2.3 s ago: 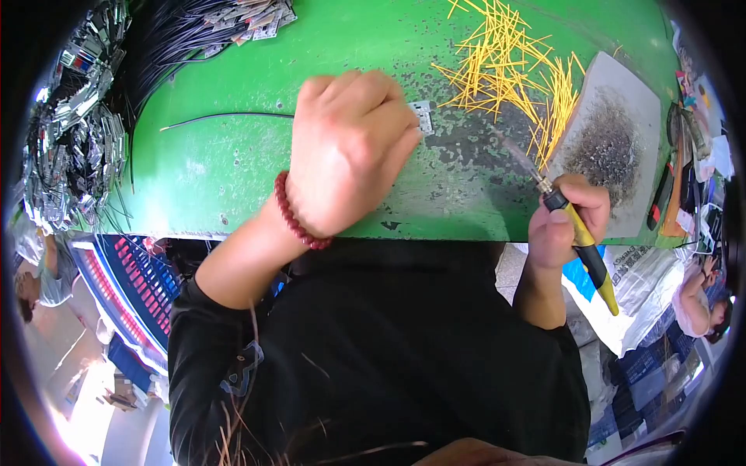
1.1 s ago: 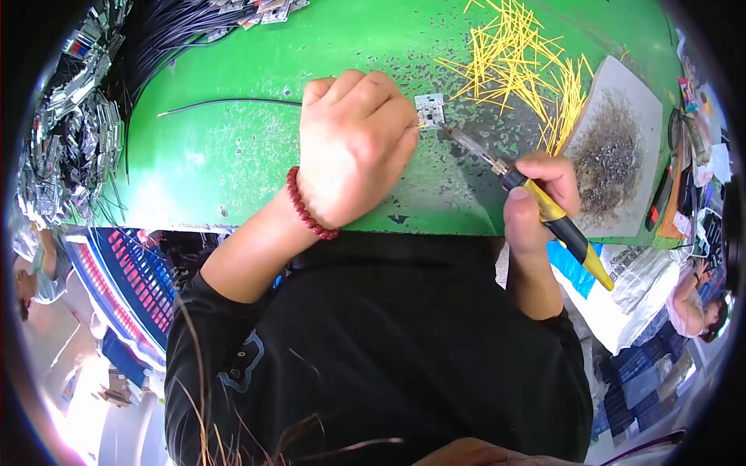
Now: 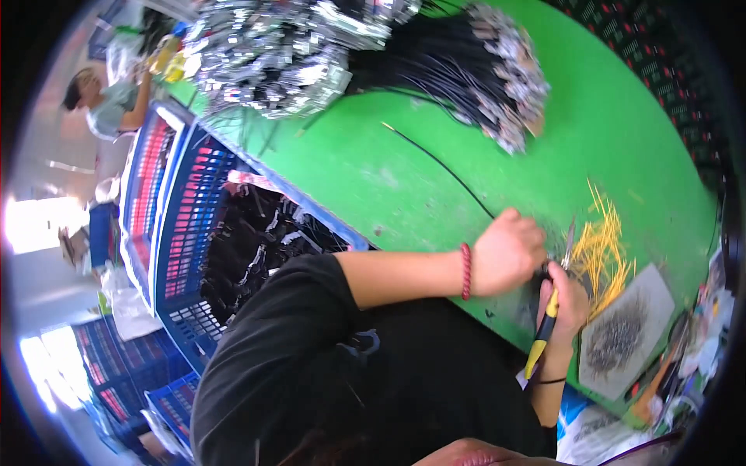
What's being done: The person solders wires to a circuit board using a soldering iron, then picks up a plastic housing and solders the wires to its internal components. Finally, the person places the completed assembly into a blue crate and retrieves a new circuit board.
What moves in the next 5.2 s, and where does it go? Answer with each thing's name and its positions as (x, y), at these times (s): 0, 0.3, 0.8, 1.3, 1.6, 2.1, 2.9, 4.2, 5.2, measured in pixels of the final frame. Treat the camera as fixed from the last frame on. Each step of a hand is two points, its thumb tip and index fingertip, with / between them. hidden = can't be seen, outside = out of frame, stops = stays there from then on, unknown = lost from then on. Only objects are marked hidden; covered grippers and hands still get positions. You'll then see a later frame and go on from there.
yellow and black soldering iron: (551, 308) (551, 310) (597, 331) (669, 361) (677, 390) (630, 314) (564, 301) (580, 318) (622, 390)
silver plastic housing with black wires: hidden hidden (433, 135) (671, 256) (712, 268) (618, 139) (450, 148) (461, 150) (486, 160)
left hand: (528, 267)/(527, 265) (448, 133)/(452, 129) (398, 149)/(405, 139) (619, 248)/(637, 271) (675, 245)/(691, 275) (602, 140)/(611, 104) (540, 264)/(555, 256) (538, 277)/(542, 275) (520, 265)/(528, 264)
right hand: (546, 280)/(553, 265) (544, 280)/(553, 265) (592, 306)/(610, 286) (647, 319)/(695, 308) (662, 337)/(698, 348) (620, 279)/(638, 273) (547, 280)/(562, 267) (553, 294)/(585, 285) (627, 371)/(631, 372)

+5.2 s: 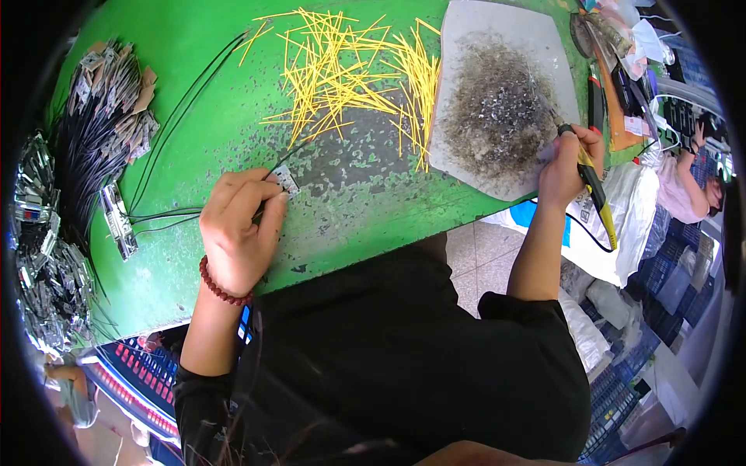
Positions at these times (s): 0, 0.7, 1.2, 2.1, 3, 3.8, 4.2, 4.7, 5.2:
yellow and black soldering iron: (579, 155) (511, 182) (413, 206) (409, 200) (408, 193) (366, 185) (372, 188) (371, 202) (373, 204)
silver plastic housing with black wires: (118, 220) (118, 229) (117, 229) (117, 230) (116, 228) (105, 235) stops
left hand: (275, 196)/(273, 190) (280, 188)/(274, 191) (280, 184)/(274, 188) (278, 183)/(275, 185) (278, 182)/(272, 184) (274, 192)/(268, 184) (274, 201)/(271, 202) (273, 205)/(269, 208) (278, 206)/(275, 208)
right hand: (564, 131)/(570, 128) (496, 168)/(504, 150) (377, 209)/(388, 180) (374, 201)/(384, 175) (385, 199)/(395, 157) (307, 177)/(312, 138) (316, 190)/(319, 145) (319, 203)/(325, 155) (322, 204)/(326, 162)

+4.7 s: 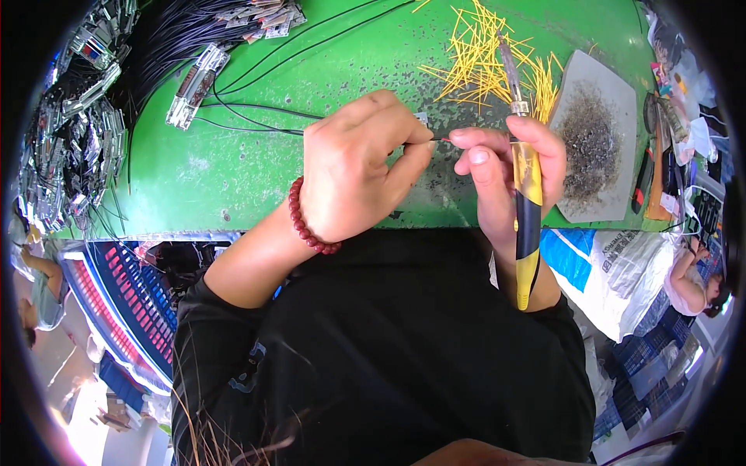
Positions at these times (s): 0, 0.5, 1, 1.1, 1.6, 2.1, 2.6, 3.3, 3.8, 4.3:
yellow and black soldering iron: (525, 169) (523, 172) (522, 169) (525, 163) (539, 151) (528, 179) (521, 178) (522, 177) (526, 181) (533, 185)
left hand: (415, 140)/(420, 139) (417, 143)/(421, 142) (421, 153)/(426, 151) (419, 150)/(424, 148) (409, 130)/(407, 127) (404, 124)/(403, 126) (406, 124)/(404, 125) (409, 121)/(403, 121) (410, 124)/(402, 123) (409, 123)/(399, 127)
right hand: (472, 153)/(506, 117) (472, 156)/(502, 122) (468, 154)/(499, 117) (464, 147)/(498, 109) (514, 135)/(513, 96) (505, 170)/(516, 152) (491, 170)/(503, 153) (494, 168)/(507, 152) (500, 174)/(514, 156) (509, 177)/(520, 160)

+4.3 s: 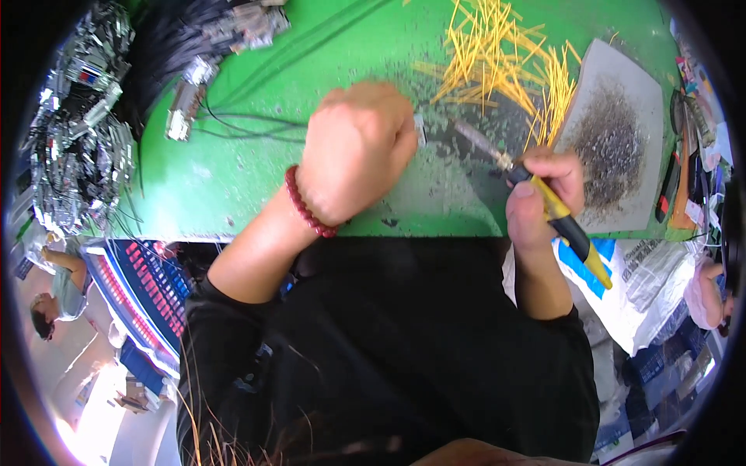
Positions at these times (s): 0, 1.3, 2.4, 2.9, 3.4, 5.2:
yellow and black soldering iron: (541, 196) (506, 142) (505, 170) (501, 167) (462, 159) (650, 219)
silver plastic housing with black wires: (191, 98) (184, 102) (184, 105) (187, 105) (189, 104) (215, 82)
left hand: (406, 128)/(396, 133) (368, 102)/(356, 97) (404, 141)/(400, 135) (403, 151)/(395, 150) (394, 157)/(385, 157) (389, 141)/(389, 139)
right hand: (514, 187)/(528, 167) (442, 115)/(464, 67) (444, 137)/(470, 103) (435, 145)/(457, 103) (439, 145)/(416, 127) (646, 181)/(649, 183)

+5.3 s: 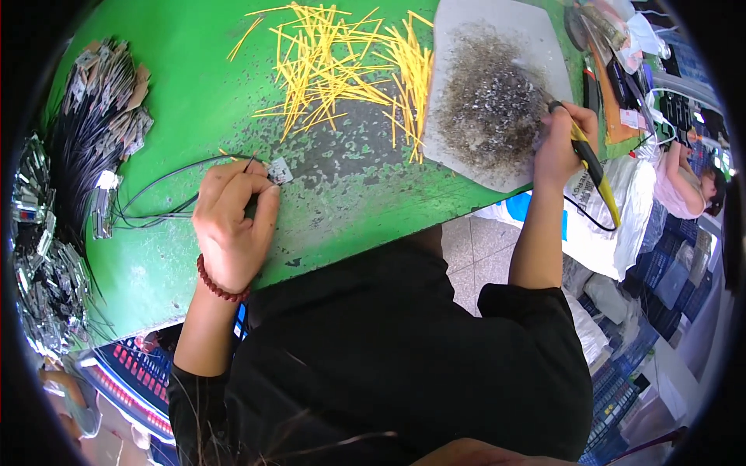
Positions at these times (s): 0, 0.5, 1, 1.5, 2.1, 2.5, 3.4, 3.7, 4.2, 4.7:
yellow and black soldering iron: (578, 140) (435, 197) (410, 202) (407, 205) (413, 202) (410, 199) (399, 172) (332, 132) (349, 170) (353, 171)
left hand: (266, 186)/(263, 186) (277, 180)/(273, 180) (276, 177)/(271, 181) (275, 176)/(271, 179) (275, 179)/(270, 176) (275, 176)/(268, 175) stops
right hand: (559, 106)/(563, 106) (409, 195)/(420, 168) (370, 204)/(382, 178) (367, 206)/(381, 177) (374, 201)/(389, 175) (371, 197)/(387, 170) (361, 172)/(364, 122) (285, 126)/(263, 97) (308, 163)/(291, 136) (310, 159)/(294, 134)

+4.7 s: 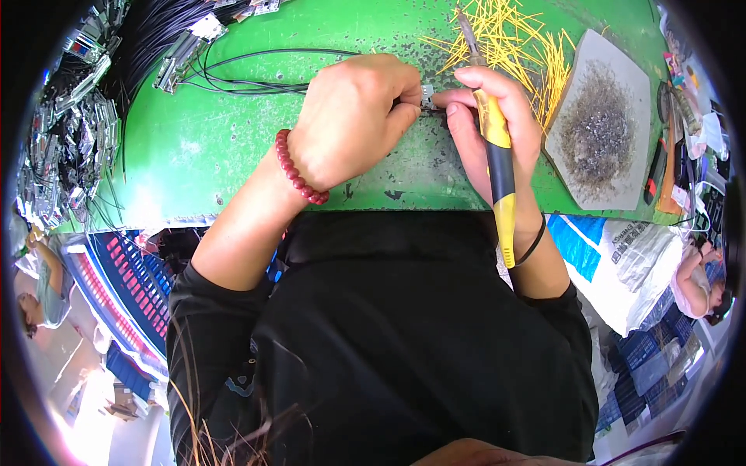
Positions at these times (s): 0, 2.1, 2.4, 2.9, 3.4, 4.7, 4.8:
yellow and black soldering iron: (493, 130) (538, 167) (537, 167) (533, 163) (525, 161) (553, 156) (551, 154)
right hand: (449, 104)/(459, 72) (511, 153)/(520, 136) (512, 152)/(521, 137) (508, 150)/(517, 133) (493, 149)/(506, 130) (530, 116)/(532, 100) (528, 118)/(531, 101)

